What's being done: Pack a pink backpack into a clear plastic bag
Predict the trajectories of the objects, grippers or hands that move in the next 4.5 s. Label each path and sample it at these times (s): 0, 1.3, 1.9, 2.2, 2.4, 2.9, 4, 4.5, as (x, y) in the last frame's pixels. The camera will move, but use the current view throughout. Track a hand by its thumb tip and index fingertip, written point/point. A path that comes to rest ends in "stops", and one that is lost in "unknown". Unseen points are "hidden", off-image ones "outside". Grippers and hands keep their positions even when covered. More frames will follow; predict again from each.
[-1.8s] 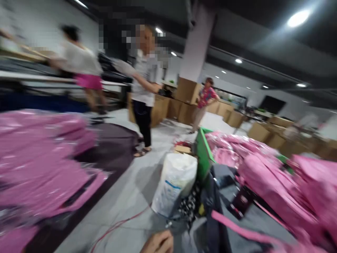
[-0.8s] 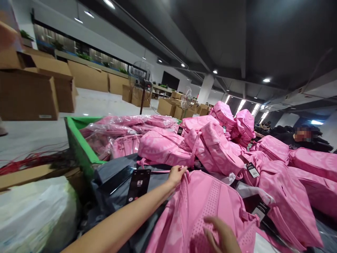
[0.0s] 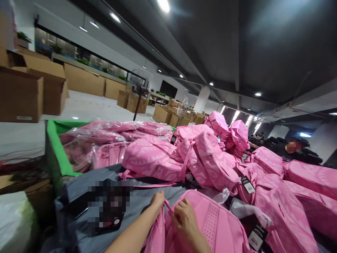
pink backpack: (203, 228) outside outside outside outside outside outside (185, 214)
left hand: (169, 188)/(167, 193) (204, 204)/(203, 199) (204, 203)/(210, 192) (236, 242)/(234, 241) (240, 250)/(235, 250) outside/(231, 249) unknown
right hand: (173, 215)/(178, 221) outside (247, 239)/outside (239, 218)/(249, 233) (232, 236)/(240, 242) outside (208, 212)/(214, 199) unknown

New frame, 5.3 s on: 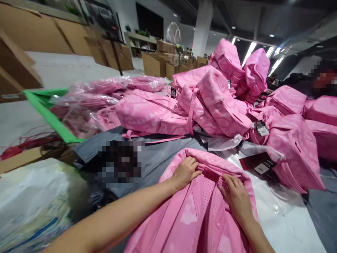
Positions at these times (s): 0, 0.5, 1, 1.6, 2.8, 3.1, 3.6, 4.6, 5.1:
pink backpack: (200, 211) (202, 195) (197, 189) (199, 184) (200, 185) (201, 179) (197, 195) (193, 196) (192, 196)
left hand: (202, 169)/(199, 166) (220, 175)/(217, 156) (209, 175)/(210, 157) (212, 164)/(212, 151) (197, 196)/(203, 184) (198, 183)/(204, 177) (195, 217)/(204, 200) outside outside
right hand: (220, 179)/(220, 172) (217, 158)/(221, 155) (223, 156)/(224, 150) (222, 149)/(225, 146) (187, 212)/(183, 206) (179, 214)/(176, 213) outside outside unknown

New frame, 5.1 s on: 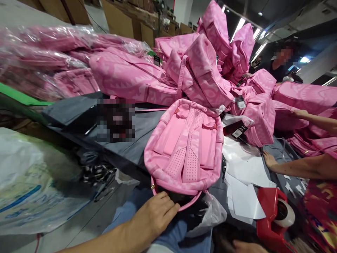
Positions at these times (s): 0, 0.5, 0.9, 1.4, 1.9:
pink backpack: (185, 146) (185, 160) (184, 165) (186, 155) (187, 155)
left hand: (173, 209)/(182, 211) (195, 178)/(203, 166) (201, 150)/(206, 140) stops

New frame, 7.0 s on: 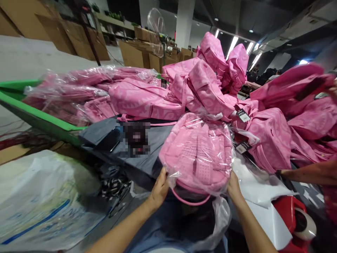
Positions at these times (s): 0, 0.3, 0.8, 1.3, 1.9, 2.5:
clear plastic bag: (197, 156) (194, 164) (190, 175) stops
small white translucent wrapper: (221, 221) (221, 221) (211, 230) (214, 250) (219, 238) (219, 245)
left hand: (175, 176)/(176, 166) (148, 182)/(150, 182) (203, 226)/(207, 217) (217, 249)/outside outside outside
right hand: (220, 174)/(219, 167) (241, 192)/(240, 189) (205, 234)/(217, 236) (213, 240)/(222, 236) outside/(222, 244) outside

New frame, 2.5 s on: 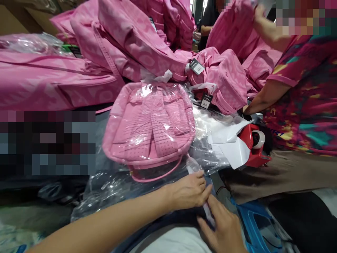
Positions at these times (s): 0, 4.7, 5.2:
left hand: (208, 192)/(208, 188) (124, 181)/(122, 167) (139, 192)/(147, 174)

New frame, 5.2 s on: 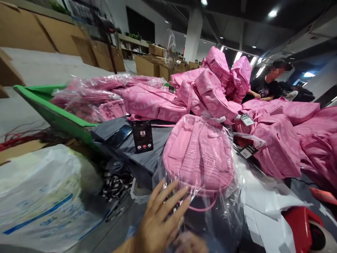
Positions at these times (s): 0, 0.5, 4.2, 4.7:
clear plastic bag: (199, 176) (195, 174) (194, 177) (194, 171)
left hand: (172, 216)/(190, 203) (137, 200)/(140, 185) (116, 193)/(122, 193) (167, 198)/(171, 183)

